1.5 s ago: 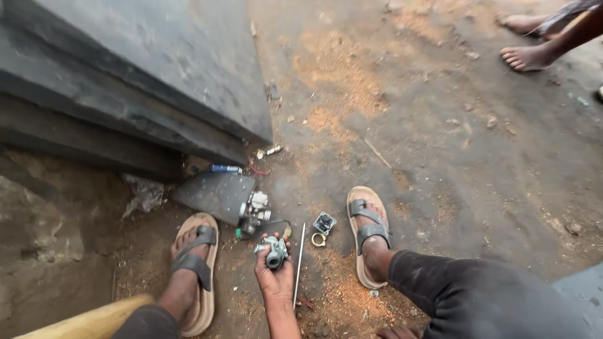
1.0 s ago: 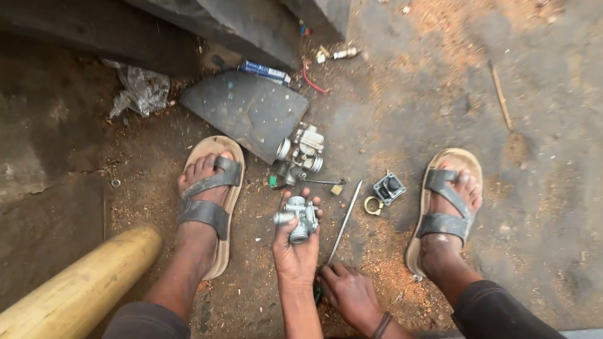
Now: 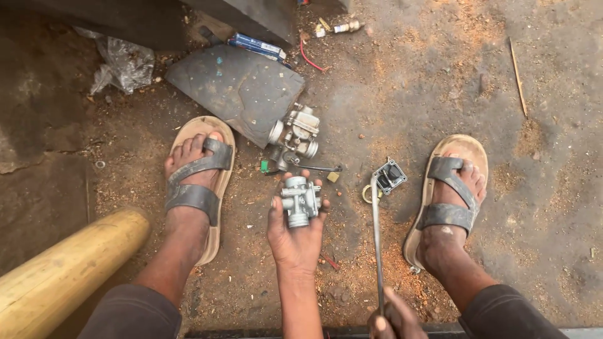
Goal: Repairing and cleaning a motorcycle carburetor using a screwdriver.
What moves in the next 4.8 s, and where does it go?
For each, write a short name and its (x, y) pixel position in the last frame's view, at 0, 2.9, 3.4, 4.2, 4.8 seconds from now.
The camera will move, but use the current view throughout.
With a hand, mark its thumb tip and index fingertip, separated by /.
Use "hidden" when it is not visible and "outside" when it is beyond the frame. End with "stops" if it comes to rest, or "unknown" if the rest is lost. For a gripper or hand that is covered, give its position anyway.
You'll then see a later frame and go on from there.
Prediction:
small grey carburetor body: (300, 201) (290, 200) (290, 207) (285, 178) (288, 194)
long green-handled screwdriver: (379, 268) hidden hidden (355, 262) (345, 275)
left hand: (285, 193)/(291, 173) (258, 191)/(272, 185) (246, 204)/(278, 201) (280, 179)/(267, 169) (245, 191)/(268, 176)

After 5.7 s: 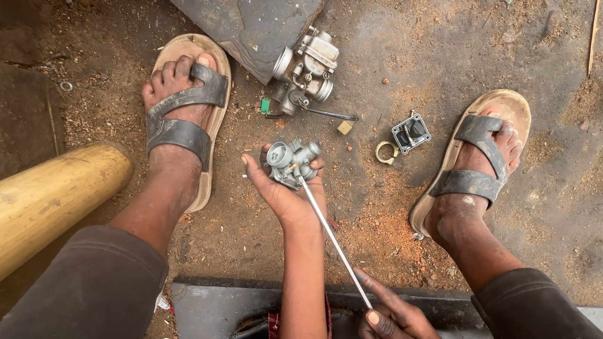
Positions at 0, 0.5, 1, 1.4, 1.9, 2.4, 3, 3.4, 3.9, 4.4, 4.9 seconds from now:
small grey carburetor body: (292, 163) (296, 160) (297, 160) (299, 158) (301, 157) (299, 157) (301, 152) (306, 149) (315, 149) (321, 157) (317, 155)
long green-handled screwdriver: (343, 257) (346, 259) (345, 256) (347, 255) (348, 254) (346, 254) (350, 253) (352, 253) (367, 251) (364, 266) (372, 254)
left hand: (240, 161)/(270, 150) (252, 153)/(275, 145) (258, 150)/(277, 145) (259, 146)/(279, 142) (263, 143)/(281, 142) (260, 144)/(279, 142) (279, 140)/(281, 142) (289, 138)/(289, 138) (308, 136)/(308, 135) (310, 148)/(308, 146) (317, 144)/(316, 147)
right hand: (372, 315)/(358, 275) (371, 312)/(359, 272) (372, 306)/(356, 268) (372, 306)/(358, 268) (371, 305)/(359, 266) (371, 305)/(356, 266) (378, 301)/(361, 266) (378, 301)/(361, 266) (386, 288)/(380, 261) (376, 276)/(364, 275) (381, 269)/(382, 260)

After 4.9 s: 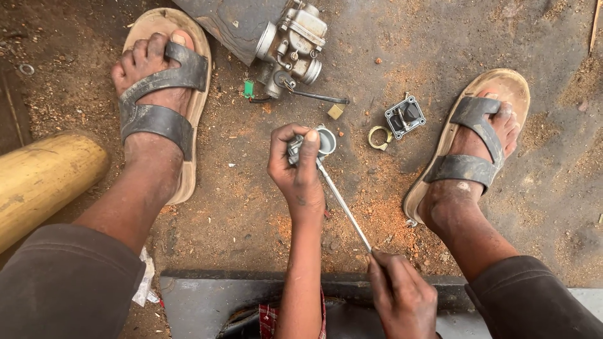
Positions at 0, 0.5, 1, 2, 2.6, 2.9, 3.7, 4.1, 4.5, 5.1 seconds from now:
small grey carburetor body: (313, 147) (323, 149) (325, 148) (314, 149) (315, 150) (316, 150) (347, 150) (352, 152) (361, 154) (359, 154)
long green-handled screwdriver: (367, 248) (365, 258) (361, 248) (356, 248) (356, 250) (361, 254) (378, 259) (384, 257) (391, 261) (380, 258)
left hand: (313, 135)/(312, 138) (308, 137)/(306, 135) (312, 135)/(312, 136) (291, 131)/(297, 135) (292, 132)/(296, 134) (297, 135)/(300, 136) (343, 141)/(342, 137) (366, 146)/(358, 137) stops
right hand: (376, 263)/(377, 254) (370, 250)/(345, 245) (359, 247)/(362, 235) (352, 252)/(349, 217) (353, 249)/(347, 217) (359, 246)/(347, 233) (368, 209)/(343, 210) (361, 205)/(343, 200) (379, 198)/(360, 202) (378, 194)/(355, 206)

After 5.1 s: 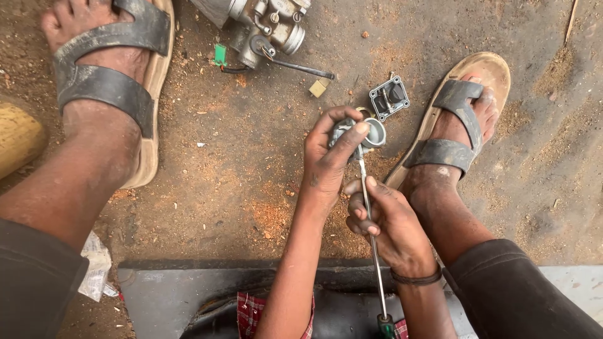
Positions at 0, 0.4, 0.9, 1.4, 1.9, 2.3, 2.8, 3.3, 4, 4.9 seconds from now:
small grey carburetor body: (358, 136) (357, 142) (355, 142) (357, 143) (355, 141) (360, 140) (362, 144) (364, 139) (374, 150) (369, 159)
long green-handled screwdriver: (373, 245) (361, 250) (360, 252) (362, 254) (366, 253) (364, 251) (360, 251) (365, 248) (368, 255) (373, 268)
left hand: (364, 129)/(359, 118) (362, 134)/(358, 125) (360, 133)/(357, 127) (360, 133)/(357, 128) (351, 130)/(349, 123) (351, 130)/(350, 122) (362, 135)/(359, 128) (364, 126)/(363, 120) (367, 138)/(367, 136) (362, 144)/(359, 141)
right hand: (373, 179)/(348, 191) (359, 187)/(347, 188) (361, 184)/(347, 180) (354, 173)/(347, 169) (359, 179)/(347, 168) (360, 175)/(341, 172) (357, 175)/(343, 176) (366, 170)/(357, 169) (368, 179)/(356, 179) (370, 189)/(355, 186)

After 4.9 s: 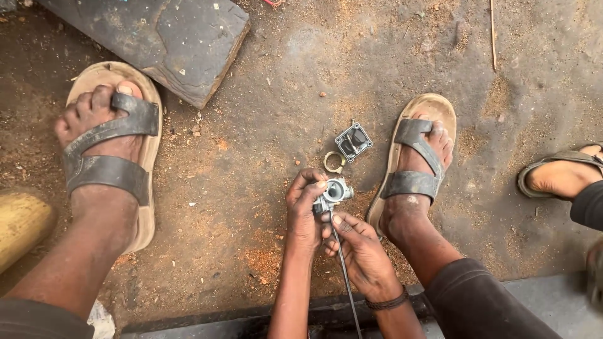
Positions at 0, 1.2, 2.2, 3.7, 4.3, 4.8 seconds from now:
small grey carburetor body: (331, 195) (336, 192) (251, 168) (247, 138) (271, 136) (275, 141)
long green-handled screwdriver: (350, 292) (355, 292) (290, 242) (292, 262) (316, 256) (319, 258)
left hand: (323, 183)/(320, 180) (344, 182)/(340, 179) (226, 168)/(228, 150) (212, 134)/(226, 119) (249, 125)/(256, 119) (253, 132)/(261, 122)
right hand: (338, 219)/(325, 219) (337, 218)/(327, 227) (287, 220)/(280, 204) (284, 235)/(273, 209) (303, 230)/(292, 207) unknown

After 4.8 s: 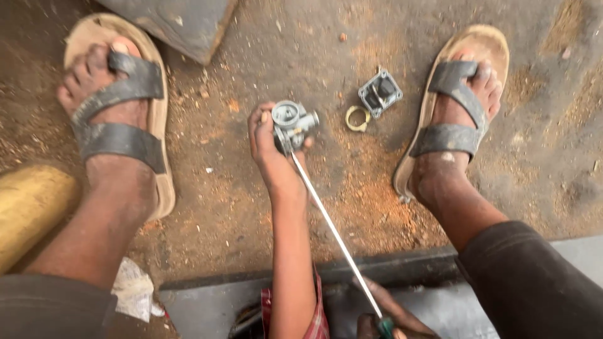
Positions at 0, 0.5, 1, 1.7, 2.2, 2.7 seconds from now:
small grey carburetor body: (292, 125) (301, 118) (280, 125) (260, 123) (262, 117) (280, 122)
long green-handled screwdriver: (348, 250) (351, 251) (354, 244) (331, 252) (330, 249) (340, 248)
left hand: (268, 117)/(275, 105) (286, 107)/(291, 98) (250, 118)/(257, 105) (209, 128)/(234, 106) (224, 114)/(242, 96) (243, 113)/(260, 99)

